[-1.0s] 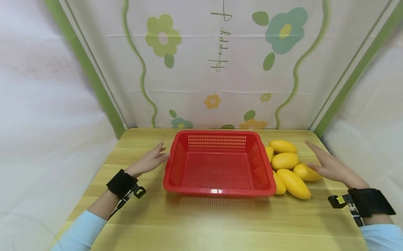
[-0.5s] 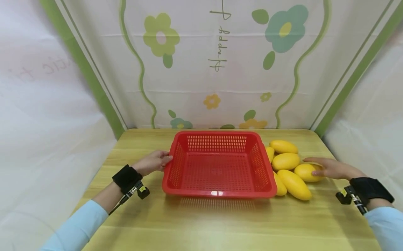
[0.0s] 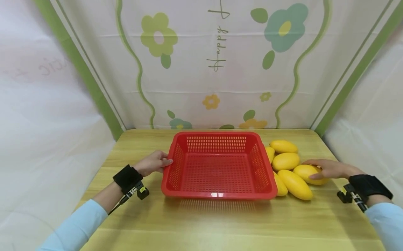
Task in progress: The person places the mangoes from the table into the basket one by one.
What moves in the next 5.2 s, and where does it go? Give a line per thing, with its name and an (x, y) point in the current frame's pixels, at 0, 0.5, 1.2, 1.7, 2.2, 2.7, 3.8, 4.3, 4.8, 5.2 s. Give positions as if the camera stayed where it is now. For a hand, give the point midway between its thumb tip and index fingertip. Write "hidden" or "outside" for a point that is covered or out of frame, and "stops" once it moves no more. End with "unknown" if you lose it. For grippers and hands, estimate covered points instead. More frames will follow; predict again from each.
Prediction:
yellow mango: (310, 174) (318, 177) (322, 166) (309, 159) (301, 163) (292, 162) (264, 161) (255, 164) (245, 172) (240, 179)
right hand: (309, 172) (315, 173) (322, 158) (308, 157) (299, 158) (289, 157) (260, 157) (252, 161) (238, 172) (234, 179)

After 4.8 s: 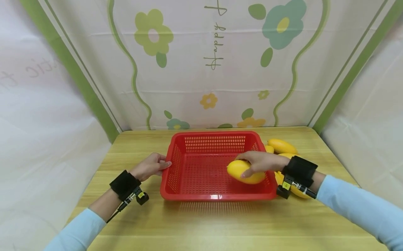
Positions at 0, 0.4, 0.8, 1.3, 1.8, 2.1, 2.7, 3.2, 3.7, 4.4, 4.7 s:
yellow mango: (246, 172) (241, 180) (241, 182) (242, 186) (242, 184) stops
yellow mango: (298, 190) (298, 190) (298, 190) (298, 190) (298, 190) (298, 190) (298, 190) (298, 190) (298, 190) (295, 182) (295, 183)
right hand: (238, 172) (234, 180) (234, 183) (235, 189) (238, 181) (242, 175) (267, 161) (287, 165) (297, 175) (294, 178) (294, 178)

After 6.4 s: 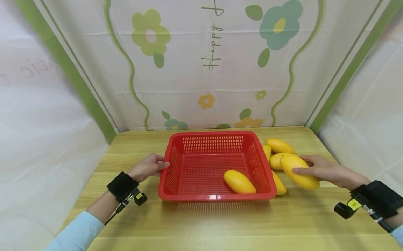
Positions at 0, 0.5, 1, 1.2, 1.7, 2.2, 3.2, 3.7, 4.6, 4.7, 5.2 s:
yellow mango: (299, 172) (294, 167) (287, 163) (282, 160) (269, 160) (259, 157) (244, 157) (241, 162) (238, 170) (238, 170) (238, 165)
right hand: (295, 166) (291, 161) (283, 158) (279, 155) (267, 155) (254, 155) (239, 156) (235, 159) (233, 167) (232, 166) (247, 160)

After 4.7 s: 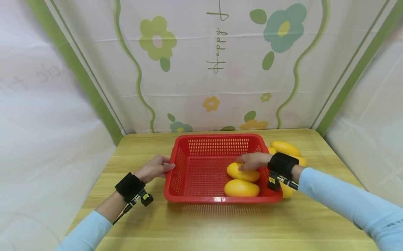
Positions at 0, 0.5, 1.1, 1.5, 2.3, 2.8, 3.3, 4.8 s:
yellow mango: (286, 191) (286, 191) (286, 191) (286, 191) (284, 190) (288, 181) (289, 170) (252, 146)
right hand: (237, 167) (251, 162) (274, 164) (280, 176) (273, 181) (284, 173) (289, 163) (248, 141)

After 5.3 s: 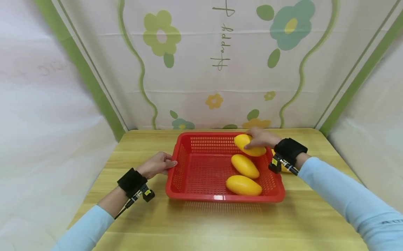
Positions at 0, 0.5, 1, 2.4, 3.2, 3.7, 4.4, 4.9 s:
yellow mango: (249, 145) (246, 149) (242, 155) (236, 152) stops
yellow mango: (292, 162) (292, 162) (292, 162) (292, 162) (292, 162) (292, 166) (294, 170) (296, 162)
right hand: (245, 145) (244, 149) (240, 152) (276, 150) (290, 159) (290, 165) (292, 168) (297, 158)

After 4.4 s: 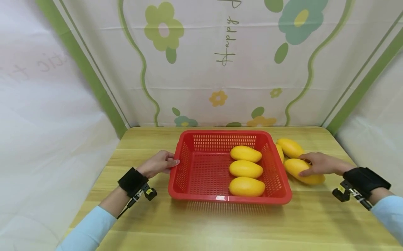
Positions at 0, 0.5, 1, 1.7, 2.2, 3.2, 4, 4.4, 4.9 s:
yellow mango: (304, 172) (307, 163) (297, 158) (271, 155) (254, 156) (228, 164) (216, 172) (214, 178) (212, 184)
right hand: (300, 169) (306, 159) (294, 155) (269, 150) (250, 153) (222, 163) (210, 171) (209, 176) (206, 183)

